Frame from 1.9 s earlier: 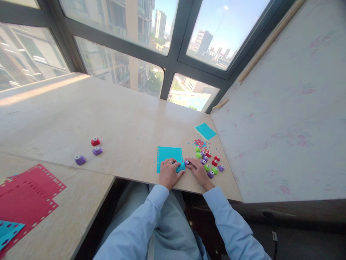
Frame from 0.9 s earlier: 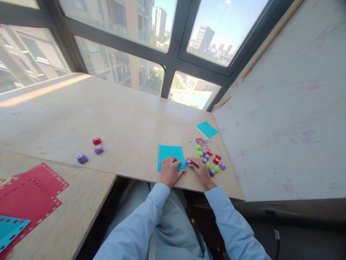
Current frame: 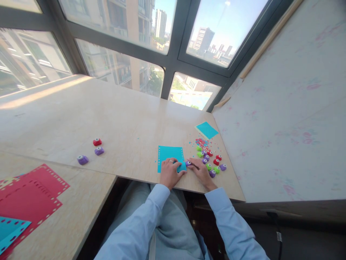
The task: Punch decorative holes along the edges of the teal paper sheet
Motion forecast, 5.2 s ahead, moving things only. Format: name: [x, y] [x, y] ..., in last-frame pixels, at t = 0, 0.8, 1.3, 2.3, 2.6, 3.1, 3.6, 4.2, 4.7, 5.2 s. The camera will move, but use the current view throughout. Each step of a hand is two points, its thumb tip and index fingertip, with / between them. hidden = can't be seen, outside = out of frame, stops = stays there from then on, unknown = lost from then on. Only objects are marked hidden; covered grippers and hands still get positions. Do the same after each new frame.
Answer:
left hand: [185, 172]/[182, 165] [185, 172]/[182, 165] [185, 172]/[183, 165] [186, 172]/[182, 165] [186, 172]/[183, 163] [185, 172]/[182, 163] [186, 170]/[183, 163] [182, 168]/[182, 164] [179, 167]/[182, 163] [179, 167]/[181, 160]
right hand: [190, 165]/[187, 160] [188, 165]/[185, 160] [190, 167]/[186, 162] [186, 165]/[184, 160] [187, 168]/[185, 163] [186, 164]/[184, 161] [186, 165]/[185, 162] [188, 161]/[192, 165] [186, 163]/[192, 166] [183, 165]/[189, 166]

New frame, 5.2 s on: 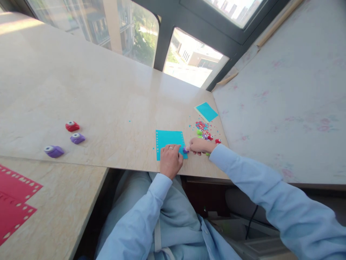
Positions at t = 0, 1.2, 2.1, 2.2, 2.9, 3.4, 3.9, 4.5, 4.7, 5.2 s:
purple craft punch: [186, 150] [187, 150] [191, 152] [197, 145] [200, 152] [199, 152] [198, 151] [184, 175] [176, 182] [154, 160]
left hand: [179, 154]/[182, 147] [179, 154]/[181, 148] [178, 153]/[180, 148] [178, 153]/[180, 148] [177, 153]/[181, 150] [173, 153]/[177, 153] [173, 152]/[176, 153] [181, 166]/[187, 175] [175, 178]/[177, 180] [159, 163]/[156, 157]
right hand: [183, 151]/[189, 152] [189, 147]/[190, 144] [196, 149]/[192, 151] [198, 144]/[194, 142] [202, 151]/[198, 148] [202, 152]/[198, 149] [202, 151]/[199, 147] [189, 176]/[184, 170] [179, 185]/[173, 177] [192, 153]/[193, 147]

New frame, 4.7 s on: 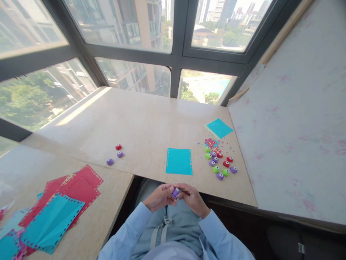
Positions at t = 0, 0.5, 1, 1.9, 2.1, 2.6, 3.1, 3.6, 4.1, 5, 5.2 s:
purple craft punch: [176, 193] [162, 173] [167, 173] [167, 169] stops
left hand: [173, 189]/[178, 191] [165, 175]/[164, 170] [169, 176]/[168, 171] [168, 170]/[168, 166] stops
right hand: [177, 195]/[173, 188] [195, 170]/[198, 164] [194, 167]/[196, 165] [194, 169]/[194, 166] [193, 169]/[192, 165] stops

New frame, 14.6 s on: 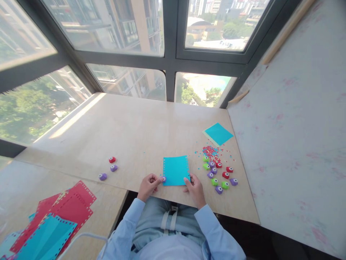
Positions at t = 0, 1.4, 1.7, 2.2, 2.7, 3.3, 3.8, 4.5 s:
left hand: [164, 178]/[158, 183] [164, 186]/[161, 188] [163, 186]/[161, 188] [165, 179]/[159, 187] [166, 178]/[160, 184] [166, 175]/[161, 184] [166, 176]/[162, 183] [168, 177]/[162, 183]
right hand: [185, 178]/[186, 175] [197, 189]/[194, 184] [196, 186]/[194, 180] [190, 190]/[186, 180] [189, 188]/[185, 183] [191, 187]/[186, 180] stops

